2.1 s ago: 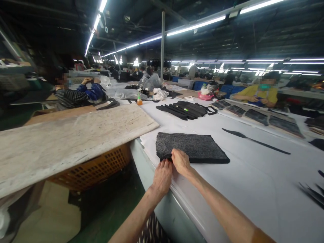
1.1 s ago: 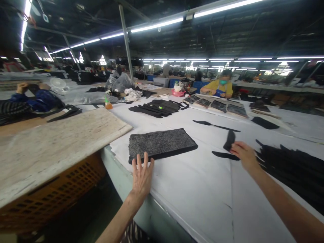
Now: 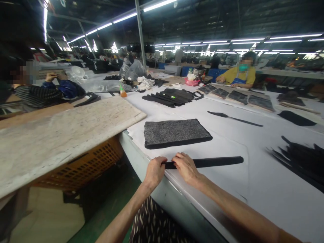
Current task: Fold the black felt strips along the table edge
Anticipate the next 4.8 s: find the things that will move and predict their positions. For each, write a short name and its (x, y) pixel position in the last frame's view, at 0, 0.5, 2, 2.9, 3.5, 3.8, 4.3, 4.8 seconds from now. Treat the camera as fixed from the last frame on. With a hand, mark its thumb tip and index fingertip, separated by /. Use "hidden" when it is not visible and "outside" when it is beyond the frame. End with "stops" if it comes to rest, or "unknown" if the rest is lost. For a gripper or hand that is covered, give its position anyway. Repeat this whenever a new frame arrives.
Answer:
black felt strip: (200, 163) (201, 163) (196, 163) (181, 165) (166, 171) (156, 178) (154, 181) (151, 184)
left hand: (162, 165)/(168, 161) (162, 164)/(166, 165) (149, 165)/(158, 162) (145, 171)/(144, 178) (131, 184)/(128, 192) (126, 190)/(120, 201) (123, 198)/(119, 206) unknown
right hand: (175, 163)/(173, 165) (174, 163)/(173, 166) (171, 167)/(168, 168) (179, 164)/(176, 167) (182, 164)/(179, 167) (172, 168)/(171, 171) (170, 169)/(171, 172) (166, 172)/(166, 176)

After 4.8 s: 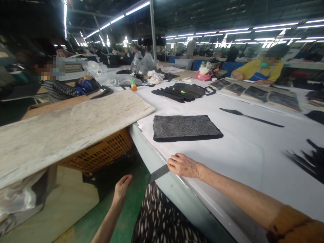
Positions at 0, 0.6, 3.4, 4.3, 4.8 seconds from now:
black felt strip: (158, 173) (161, 173) outside stops
right hand: (173, 164)/(173, 168) (179, 161)/(179, 165) outside/(323, 169) (166, 138)/(164, 142) (168, 133)/(165, 135)

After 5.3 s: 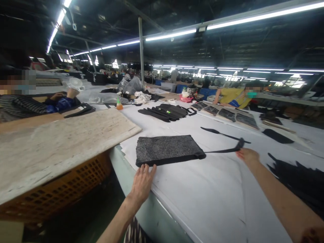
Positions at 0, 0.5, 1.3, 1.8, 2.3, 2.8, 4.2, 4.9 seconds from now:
black felt strip: (210, 162) (248, 163) (197, 179) (193, 179) (193, 179) (193, 179) (182, 180) (161, 190)
left hand: (144, 178)/(155, 165) (148, 176)/(156, 168) (157, 183)/(163, 173) (155, 180)/(160, 180) (154, 187)/(157, 187) (154, 188)/(158, 186) (144, 186)/(142, 195) (121, 201)/(119, 209)

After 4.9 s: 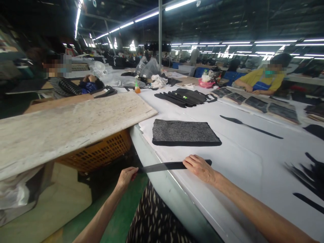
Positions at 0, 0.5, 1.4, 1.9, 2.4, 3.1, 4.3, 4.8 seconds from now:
black felt strip: (173, 165) (158, 172) (156, 178) (160, 177) (160, 177) (143, 183) hidden hidden
left hand: (139, 168)/(137, 173) (129, 177)/(123, 186) (125, 182)/(124, 188) (158, 176)/(159, 175) (158, 176)/(160, 175) (154, 174)/(152, 181) (150, 156)/(149, 163) (153, 165)/(153, 172)
right hand: (189, 162)/(186, 165) (176, 165)/(175, 169) (172, 167)/(171, 171) (171, 169)/(166, 173) unknown

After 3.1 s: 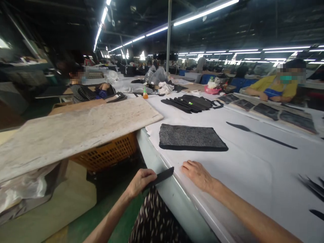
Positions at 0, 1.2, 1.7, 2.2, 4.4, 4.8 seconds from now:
black felt strip: hidden hidden hidden (190, 147) (279, 168) (215, 159)
left hand: (158, 176)/(156, 183) (156, 158)/(154, 166) (158, 168)/(157, 174) (162, 164)/(163, 171) (168, 155)/(175, 152) (183, 151)/(183, 156)

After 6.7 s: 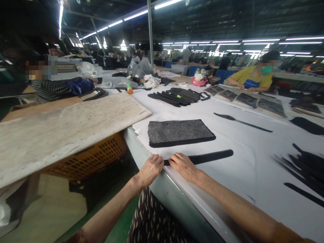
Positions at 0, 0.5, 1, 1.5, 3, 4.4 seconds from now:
black felt strip: (195, 159) (196, 159) (191, 160) (187, 159) (156, 175) (143, 182)
left hand: (161, 164)/(163, 167) (151, 164)/(160, 162) (154, 159)/(154, 168) (152, 162)/(151, 169) (129, 176)/(130, 178) (147, 178)/(143, 186)
right hand: (174, 164)/(172, 165) (172, 162)/(168, 162) (168, 164)/(165, 165) (172, 161)/(171, 164) (167, 166)/(167, 171) (182, 163)/(181, 168)

